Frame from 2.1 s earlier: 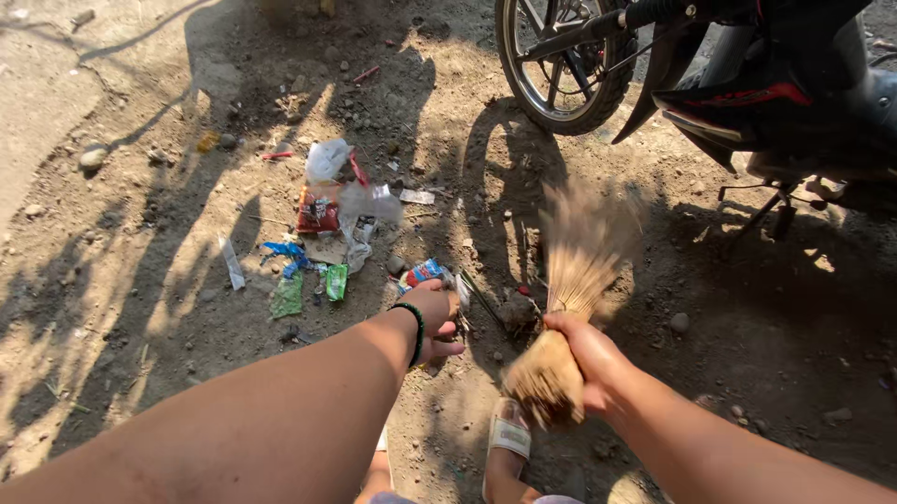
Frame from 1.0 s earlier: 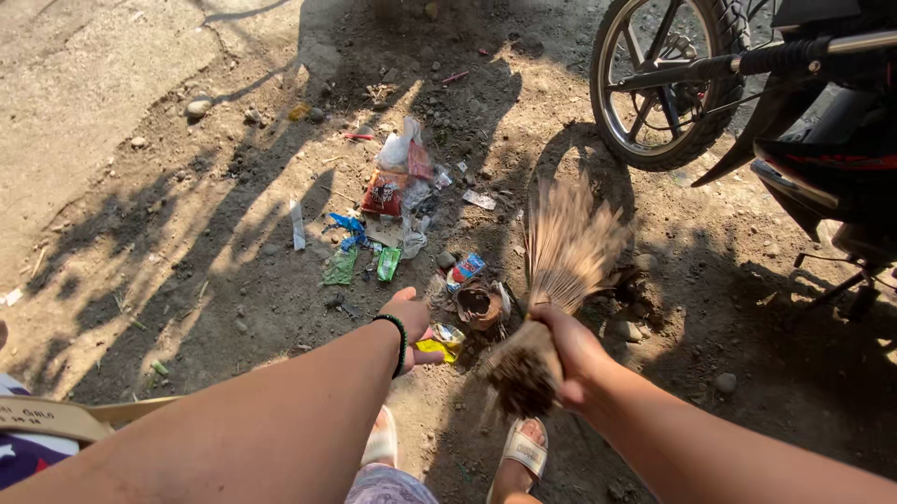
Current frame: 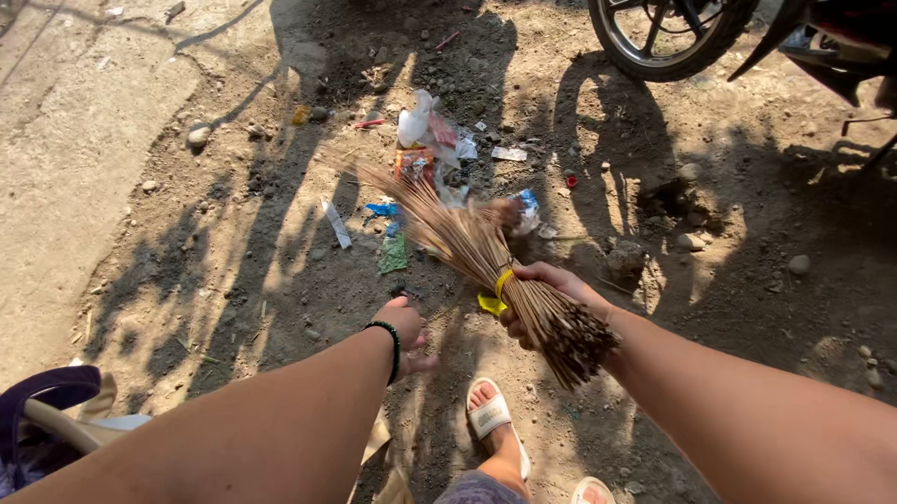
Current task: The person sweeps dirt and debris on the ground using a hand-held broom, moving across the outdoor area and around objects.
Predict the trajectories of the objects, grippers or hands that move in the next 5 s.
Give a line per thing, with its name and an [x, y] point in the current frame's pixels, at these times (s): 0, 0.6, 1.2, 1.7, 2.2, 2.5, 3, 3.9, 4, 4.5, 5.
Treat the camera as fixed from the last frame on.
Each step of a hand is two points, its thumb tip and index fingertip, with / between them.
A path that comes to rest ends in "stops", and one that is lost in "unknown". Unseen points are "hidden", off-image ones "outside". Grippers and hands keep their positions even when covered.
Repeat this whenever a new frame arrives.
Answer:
stick broom with yellow band: [491, 269] [515, 231] [462, 262] [513, 273] [654, 173] [566, 119] [549, 80] [539, 11] outside outside outside
brown coconut shell: [502, 213] [363, 161] [368, 168] stops
yellow wrapper: [491, 302] [491, 302] [416, 280] [419, 250] stops
blue printed cup: [527, 207] [378, 143] [268, 96] stops
clear plastic bag: [442, 136] [442, 136] [442, 136] [442, 136] [442, 136] outside outside outside outside stops
left hand: [413, 316]/[420, 296] [420, 323]/[415, 283] [390, 332]/[384, 304] [419, 297]/[410, 277] [469, 208]/[449, 202] [475, 184]/[449, 179] [478, 135]/[452, 138] [417, 118]/[400, 119] [427, 97]/[410, 100] [436, 55]/[411, 60] [447, 36]/[419, 50]
right hand: [519, 271]/[504, 294] [526, 230]/[522, 255] [487, 256]/[473, 285] [524, 278]/[525, 302] [628, 162]/[617, 186] [583, 116]/[579, 146] [544, 69]/[541, 88] outside/[564, 33] outside/[581, 22] outside outside

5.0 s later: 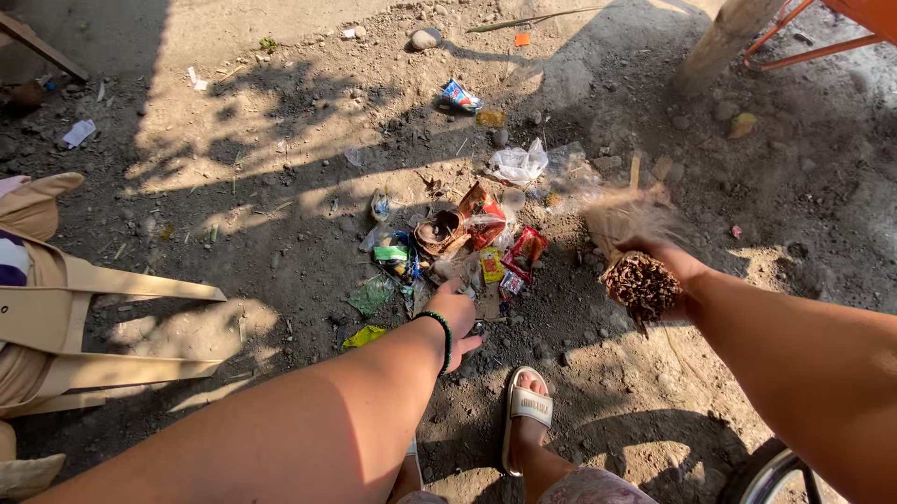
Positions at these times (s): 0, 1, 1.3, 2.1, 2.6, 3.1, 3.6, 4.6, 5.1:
stick broom with yellow band: [634, 259] [552, 243] [584, 272] [615, 197] [659, 184] [529, 329] [459, 349] [375, 282] [294, 338]
yellow wrapper: [364, 336] [364, 336] [364, 336] [364, 336] [364, 336] [364, 336] [373, 307] hidden hidden
red snack packet: [484, 217] [223, 98] [176, 60] stops
bright green wrapper: [390, 253] [390, 253] [390, 253] [390, 253] [390, 253] [390, 253] [398, 190] [423, 45] hidden
left hand: [465, 317]/[458, 278] [416, 372]/[396, 345] [421, 386]/[394, 355] [432, 388]/[409, 362] [481, 305]/[453, 277] [454, 359]/[424, 331] [392, 431]/[343, 407] [272, 406]/[244, 368] [245, 378]/[217, 350]
right hand: [626, 250]/[623, 265] [569, 263]/[550, 275] [590, 257]/[576, 279] [620, 211]/[625, 228] [670, 168]/[661, 186] [551, 300]/[541, 330] [470, 366]/[462, 376] [399, 226]/[395, 249] [301, 325]/[308, 333]

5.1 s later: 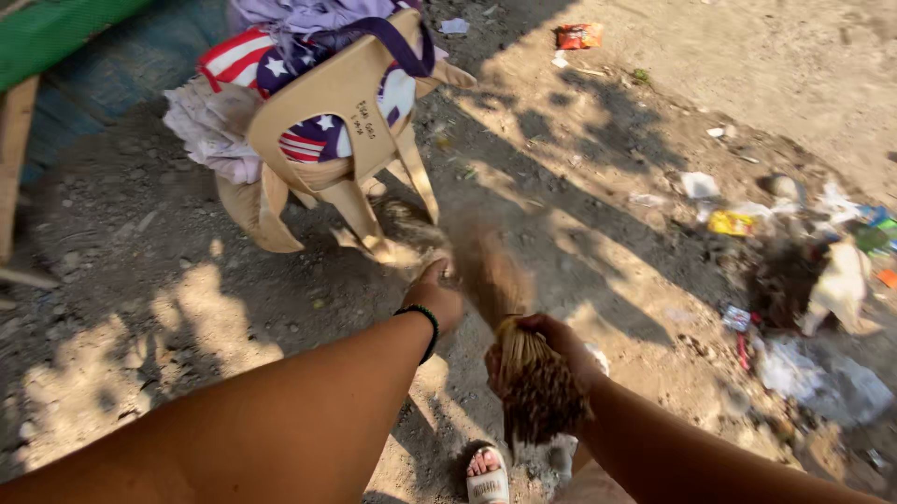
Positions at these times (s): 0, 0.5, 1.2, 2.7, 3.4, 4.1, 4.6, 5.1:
stick broom with yellow band: [513, 322] [689, 238] [652, 182] [482, 245] [492, 188] [526, 142] [595, 118] [594, 141]
beige plastic chair piled with laundry: [343, 140] [343, 140] [343, 140] [370, 231] [324, 221] [371, 70] stops
left hand: [444, 300]/[443, 261] [461, 286]/[461, 256] [445, 228]/[431, 210] [275, 250]/[282, 250] [207, 312]/[252, 298] [442, 59]/[442, 74] [383, 90]/[389, 93] [400, 105]/[404, 98]
right hand: [529, 321]/[523, 329] [678, 251]/[667, 265] [672, 175]/[655, 174] [446, 213]/[449, 235] [478, 167]/[475, 180] [525, 119]/[505, 141] [600, 108]/[569, 135] [615, 125]/[601, 122]

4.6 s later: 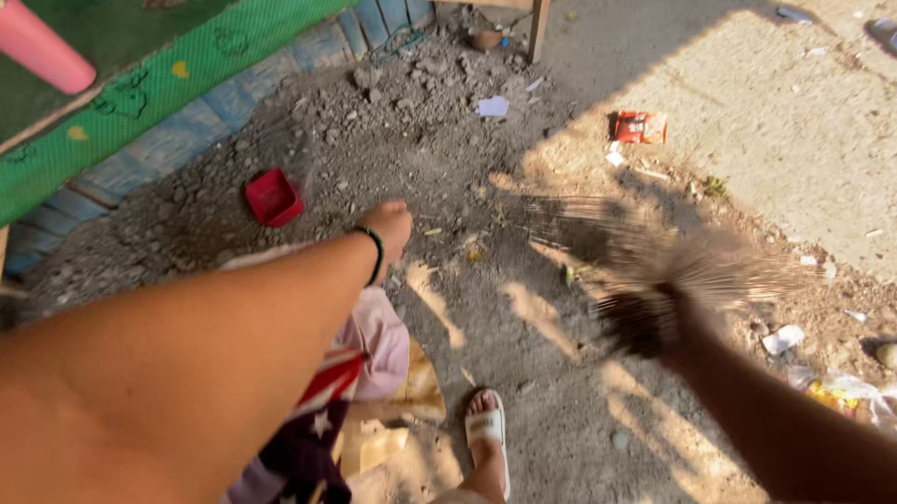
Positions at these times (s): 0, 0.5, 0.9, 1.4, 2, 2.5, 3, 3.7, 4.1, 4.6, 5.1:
stick broom with yellow band: [652, 287] [646, 305] [554, 290] [658, 276] [612, 250] [468, 203] [590, 190] [367, 197] [280, 210] [187, 262] [122, 259]
small red plastic container: [275, 197] [275, 197] [275, 197] [275, 197] [275, 197] [275, 197] [275, 197] [275, 197] [275, 197] [33, 191] outside
red snack packet: [639, 127] [639, 127] [639, 127] [639, 127] [639, 127] [639, 127] [594, 123] hidden hidden hidden hidden
left hand: [409, 214]/[416, 209] [427, 230]/[433, 214] [432, 240]/[441, 241] [406, 244]/[414, 235] [471, 206]/[474, 200] [406, 177]/[415, 174] [369, 164]/[377, 163] [315, 199]/[321, 194] [223, 234]/[218, 227] [147, 256]/[144, 248] [121, 343]/[133, 339]
right hand: [659, 281]/[617, 295] [674, 291]/[657, 286] [561, 279]/[539, 295] [667, 269]/[652, 283] [601, 270]/[612, 277] [475, 193]/[457, 212] [633, 181]/[619, 173] [367, 187]/[363, 208] [283, 208]/[279, 219] [179, 253]/[190, 274] [113, 244]/[107, 266]

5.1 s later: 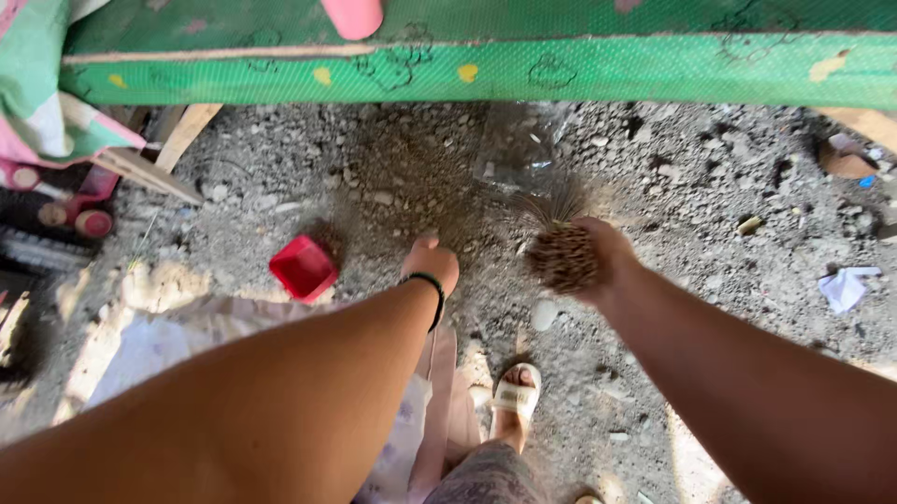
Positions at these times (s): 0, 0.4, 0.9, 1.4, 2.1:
stick broom with yellow band: [558, 241] [535, 228] [490, 164] [759, 277] [792, 253]
left hand: [431, 275]/[435, 271] [458, 261]/[467, 248] [424, 288]/[424, 275] [445, 264]/[447, 262] [633, 248]/[629, 246]
right hand: [558, 218]/[530, 237] [536, 196]/[528, 211] [596, 152]/[578, 172] [784, 264]/[742, 264] [837, 254]/[801, 254]

